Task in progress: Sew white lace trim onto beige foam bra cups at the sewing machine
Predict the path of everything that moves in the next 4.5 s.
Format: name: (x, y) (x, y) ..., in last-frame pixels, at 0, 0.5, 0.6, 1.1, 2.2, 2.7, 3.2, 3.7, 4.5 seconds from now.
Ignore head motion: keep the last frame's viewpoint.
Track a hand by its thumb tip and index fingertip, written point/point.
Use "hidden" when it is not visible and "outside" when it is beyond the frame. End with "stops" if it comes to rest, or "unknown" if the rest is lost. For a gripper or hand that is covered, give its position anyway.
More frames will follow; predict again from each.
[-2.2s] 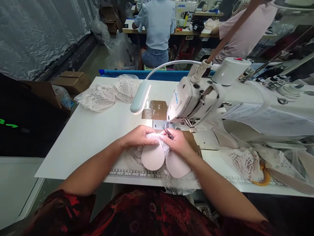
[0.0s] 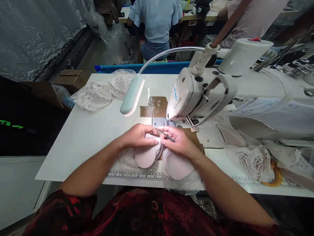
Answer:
joined pair of beige bra cups with white lace: (163, 160) (162, 160) (162, 160) (163, 161) (165, 159) (164, 160) (163, 162) (108, 114) (104, 91)
black metal thread snips: (166, 136) (165, 138) (165, 139) (163, 139) (169, 134) (202, 164) (197, 159) (197, 155) (197, 148)
left hand: (158, 143)/(157, 138) (158, 142)/(156, 146) (158, 143)/(153, 147) (158, 144)/(155, 146) (144, 143)/(153, 129) (140, 145)/(150, 130) (150, 145)/(149, 143) (96, 114)/(98, 114) (107, 111)/(106, 99)
right hand: (160, 140)/(156, 129) (162, 141)/(156, 136) (161, 142)/(157, 138) (161, 140)/(158, 139) (162, 137)/(163, 137) (192, 166)/(196, 166) (188, 158)/(186, 157) (130, 120)/(122, 118) (192, 146)/(188, 143)

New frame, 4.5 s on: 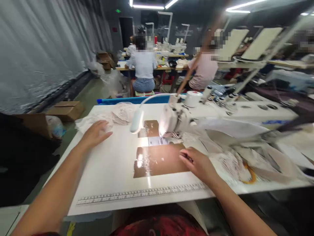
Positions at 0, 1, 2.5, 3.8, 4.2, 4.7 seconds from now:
black metal thread snips: (187, 157) (221, 219) (199, 162) hidden (211, 158) (211, 158)
single beige bra cup with white lace: (231, 163) (193, 183) (141, 167) (231, 174) (167, 197) (160, 194)
single beige bra cup with white lace: hidden (185, 192) (97, 164) (93, 169) stops
left hand: (111, 134)/(110, 124) (198, 179)/(195, 185) (124, 166)/(135, 154) (133, 193)/(134, 170) (146, 191)/(152, 183) (163, 193)/(162, 179)
right hand: (183, 156)/(180, 155) outside/(215, 232) (194, 163)/(191, 157) (203, 210)/(198, 206) (188, 207)/(186, 209) (171, 191)/(168, 190)

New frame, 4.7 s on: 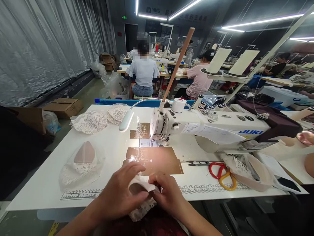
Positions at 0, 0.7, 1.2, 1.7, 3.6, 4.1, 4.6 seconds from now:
single beige bra cup with white lace: (142, 193) (143, 190) (149, 194) (152, 184) (159, 177) (170, 176) (160, 185)
left hand: (143, 191)/(145, 177) (139, 205)/(150, 202) (145, 194)/(152, 181) (149, 186)/(150, 183) unknown
right hand: (153, 190)/(149, 189) (149, 185)/(153, 185) (157, 191)/(158, 187) (163, 169)/(161, 177) (174, 182)/(167, 181) (179, 191)/(174, 188) (162, 195)/(163, 193)

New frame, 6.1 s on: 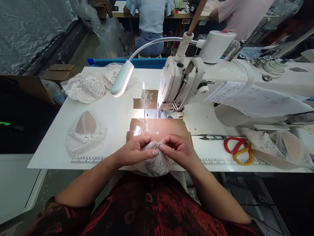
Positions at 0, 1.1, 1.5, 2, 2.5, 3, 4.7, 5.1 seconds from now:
single beige bra cup with white lace: (155, 159) (145, 122) (148, 127) (147, 119) (146, 116) (141, 118) (82, 125) (82, 125)
single beige bra cup with white lace: (86, 133) (86, 133) (86, 133) (86, 133) (86, 133) (86, 133) (161, 141) (139, 147)
left hand: (158, 151)/(157, 150) (162, 130)/(157, 132) (158, 126)/(161, 125) (157, 121)/(161, 118) (156, 119)/(160, 114) (150, 120)/(151, 112) (123, 148)/(127, 125) (142, 150)/(143, 146)
right hand: (159, 146)/(161, 149) (167, 126)/(161, 127) (166, 128)/(160, 129) (166, 125)/(158, 120) (166, 126)/(158, 121) (165, 125)/(159, 119) (175, 166)/(175, 163) (168, 159)/(164, 150)

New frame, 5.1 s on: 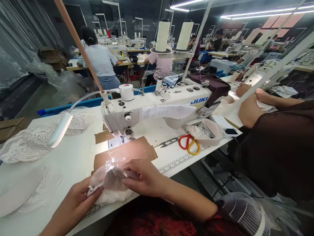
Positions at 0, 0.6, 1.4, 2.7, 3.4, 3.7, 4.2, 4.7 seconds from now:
single beige bra cup with white lace: (112, 184) (125, 175) (136, 181) (130, 166) (126, 192) (127, 190) (127, 193) (127, 195)
left hand: (104, 186)/(108, 180) (95, 179)/(99, 174) (105, 199)/(113, 182) (97, 187)/(106, 171) (106, 200)/(106, 190) (106, 195)/(109, 189) (105, 185)/(110, 190) (107, 186)/(110, 190)
right hand: (125, 183)/(120, 176) (137, 169)/(137, 169) (122, 175)/(128, 169) (119, 170)/(121, 170) (106, 190)/(107, 191) (109, 180)/(114, 182) (107, 180)/(114, 182) (110, 181)/(111, 184)

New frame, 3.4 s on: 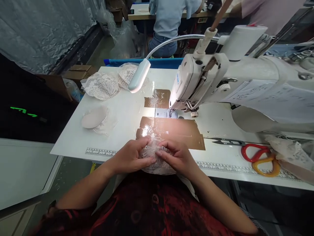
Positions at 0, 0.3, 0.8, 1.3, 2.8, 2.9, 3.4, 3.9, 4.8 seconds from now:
single beige bra cup with white lace: (157, 157) (159, 156) (159, 158) (159, 159) (156, 120) (156, 121) (155, 122) (155, 116) (156, 119)
left hand: (155, 160)/(154, 151) (157, 157)/(157, 152) (157, 148)/(158, 153) (158, 149)/(158, 153) (168, 126)/(165, 129) (171, 130)/(166, 131) (170, 125)/(171, 123) (168, 120)/(172, 117) (156, 129)/(163, 128)
right hand: (157, 152)/(156, 153) (160, 145)/(163, 149) (159, 144)/(163, 149) (161, 146)/(160, 149) (179, 125)/(172, 125) (177, 127)/(169, 128) (177, 127)/(169, 124) (177, 125)/(169, 120) (179, 127)/(169, 122)

